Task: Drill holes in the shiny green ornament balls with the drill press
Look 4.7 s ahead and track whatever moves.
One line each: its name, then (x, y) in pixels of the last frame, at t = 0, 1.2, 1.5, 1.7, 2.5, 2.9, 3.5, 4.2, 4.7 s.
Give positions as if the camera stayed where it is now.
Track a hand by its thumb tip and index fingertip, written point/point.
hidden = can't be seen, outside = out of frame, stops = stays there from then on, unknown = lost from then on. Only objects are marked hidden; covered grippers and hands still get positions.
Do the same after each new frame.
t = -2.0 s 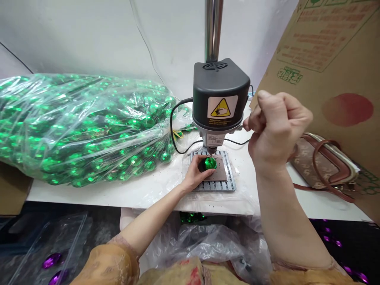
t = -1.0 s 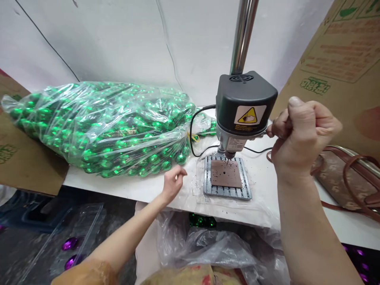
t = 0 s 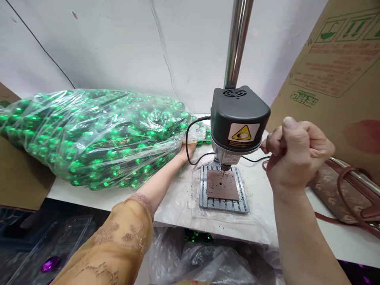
shiny green ornament ball: hidden (215, 177) (217, 178) (219, 178) (222, 179) (222, 180) (222, 179) (219, 190) (206, 245)
drill press lever with red knob: (265, 146) (270, 147) (270, 147) (269, 147) (264, 153) (263, 154) (262, 157) (266, 147) (266, 147)
left hand: (196, 147)/(199, 144) (218, 180)/(218, 168) (223, 184)/(218, 170) (226, 184)/(222, 173) (228, 187)/(220, 173) (228, 187)/(220, 173) (228, 187)/(220, 173) (227, 193)/(219, 181) (197, 230)/(201, 224)
right hand: (283, 120)/(287, 150) (290, 118)/(286, 148) (288, 119)/(285, 148) (289, 119)/(285, 148) (285, 150)/(288, 174) (279, 158)/(285, 180) (273, 167)/(284, 186) (282, 117)/(289, 145) (284, 119)/(289, 145)

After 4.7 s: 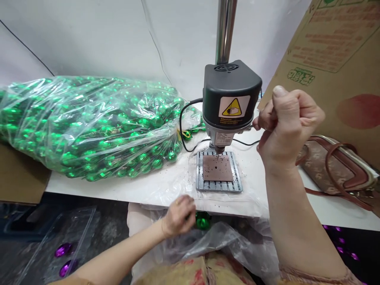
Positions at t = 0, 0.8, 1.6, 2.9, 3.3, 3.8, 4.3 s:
shiny green ornament ball: hidden hidden (208, 159) (216, 163) stops
drill press lever with red knob: (256, 123) (255, 122) (258, 124) (258, 128) (256, 131) (254, 133) (255, 135)
right hand: (275, 90)/(279, 118) (276, 90)/(278, 121) (283, 87)/(278, 122) (279, 109)/(277, 139) (274, 129)/(275, 151) (265, 140)/(271, 159) (266, 142)/(269, 161)

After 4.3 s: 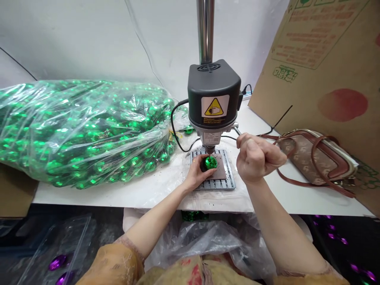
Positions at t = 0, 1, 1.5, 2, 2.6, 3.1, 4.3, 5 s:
shiny green ornament ball: hidden hidden hidden hidden (188, 162) (202, 159) (209, 163) (209, 163)
drill press lever with red knob: (239, 134) (238, 124) (237, 122) (237, 123) (240, 124) (243, 125) (242, 127) (239, 131)
left hand: (215, 170)/(208, 156) (172, 164)/(176, 166) unknown
right hand: (248, 141)/(254, 159) (254, 92)/(259, 122) (254, 93)/(259, 124) (254, 96)/(255, 126) (257, 99)/(257, 129) (257, 98)/(257, 129) (256, 112)/(259, 138) (250, 137)/(256, 155)

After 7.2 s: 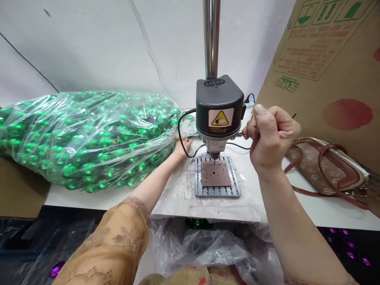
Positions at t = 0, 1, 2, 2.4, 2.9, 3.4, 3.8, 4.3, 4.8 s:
shiny green ornament ball: hidden (199, 167) (211, 165) (214, 168) (215, 170) (215, 169) (215, 170) (214, 169) (209, 180)
drill press lever with red knob: (245, 133) (245, 133) (245, 133) (245, 133) (244, 135) (245, 138) (244, 139) (243, 141) (246, 131)
right hand: (258, 106)/(260, 134) (260, 106)/(261, 134) (261, 106)/(262, 134) (262, 106)/(263, 134) (259, 115)/(264, 140) (257, 138)/(265, 158) (253, 148)/(261, 164) (250, 156)/(258, 170) (255, 102)/(264, 128)

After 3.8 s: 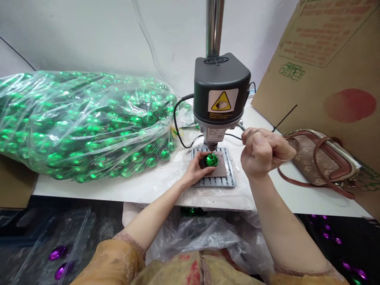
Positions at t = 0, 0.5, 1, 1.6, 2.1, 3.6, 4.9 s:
shiny green ornament ball: (211, 161) (210, 160) (205, 170) hidden hidden hidden hidden
drill press lever with red knob: (243, 129) (243, 131) (247, 120) (246, 121) (245, 120) (252, 108) (265, 89)
large clear bag of green balls: (88, 126) (88, 126) (88, 126) (88, 126) (88, 126) (55, 132) (45, 136)
left hand: (216, 168)/(209, 154) (216, 168)/(209, 154) (212, 178)/(203, 166) (168, 183)/(171, 174) (165, 146)/(169, 141) (117, 162)/(85, 154) (88, 163)/(82, 157)
right hand: (255, 137)/(261, 155) (250, 146)/(257, 161) (262, 83)/(268, 115) (264, 88)/(267, 118) (266, 87)/(266, 119) (251, 76)/(263, 99) unknown

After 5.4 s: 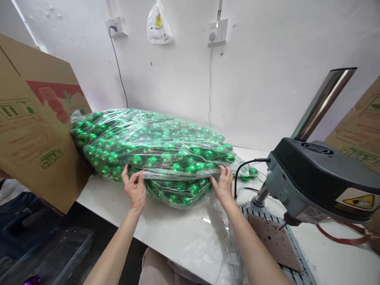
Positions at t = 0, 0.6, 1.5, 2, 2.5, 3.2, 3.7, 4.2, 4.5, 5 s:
large clear bag of green balls: (151, 154) (154, 134) (166, 138) (161, 140) (156, 143) (164, 150) (165, 160) (168, 163) stops
left hand: (143, 172)/(145, 171) (162, 121)/(161, 123) (165, 144)/(166, 141) (165, 145)/(165, 142) (162, 153)/(162, 149) (157, 170)/(157, 160) (153, 178)/(154, 168) (154, 186)/(156, 174) (154, 187)/(156, 175) (134, 190)/(139, 181)
right hand: (212, 175)/(216, 165) (198, 164)/(201, 160) (221, 175)/(227, 171) (202, 175)/(207, 172) unknown

